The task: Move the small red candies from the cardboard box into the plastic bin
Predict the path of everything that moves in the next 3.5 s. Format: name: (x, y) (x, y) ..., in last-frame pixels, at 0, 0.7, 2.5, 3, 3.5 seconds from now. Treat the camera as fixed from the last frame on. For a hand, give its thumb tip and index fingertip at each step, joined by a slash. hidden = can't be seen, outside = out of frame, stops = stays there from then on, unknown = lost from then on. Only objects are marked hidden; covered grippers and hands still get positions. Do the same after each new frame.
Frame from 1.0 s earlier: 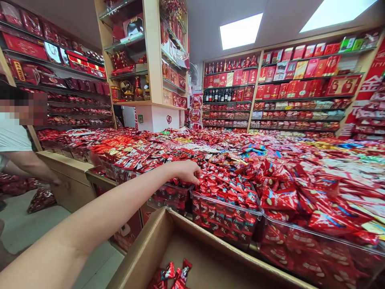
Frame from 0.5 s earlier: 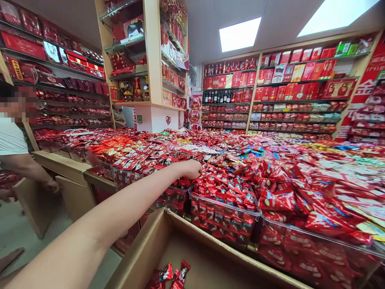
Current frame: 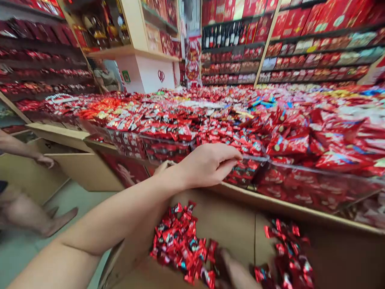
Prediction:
small red wrapped candy: (212, 251) (227, 244) hidden hidden hidden
left hand: (236, 164)/(244, 164) (228, 205)/(253, 209) (247, 138)/(247, 134) (247, 133)/(251, 131) (238, 221)/(247, 226)
right hand: (219, 281)/(213, 256) (228, 250)/(226, 232) unknown

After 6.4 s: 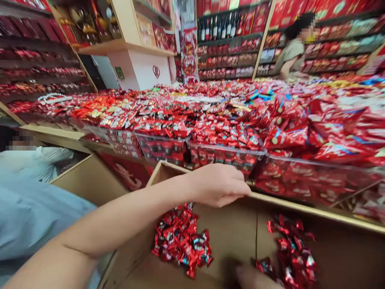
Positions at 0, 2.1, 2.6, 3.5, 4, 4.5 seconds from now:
small red wrapped candy: hidden hidden hidden (224, 226) (250, 214) (251, 207)
left hand: (241, 190)/(248, 191) (247, 113)/(252, 113) (218, 137)/(223, 135) (230, 168)/(238, 166) (245, 220)/(255, 213) (241, 198)/(259, 201)

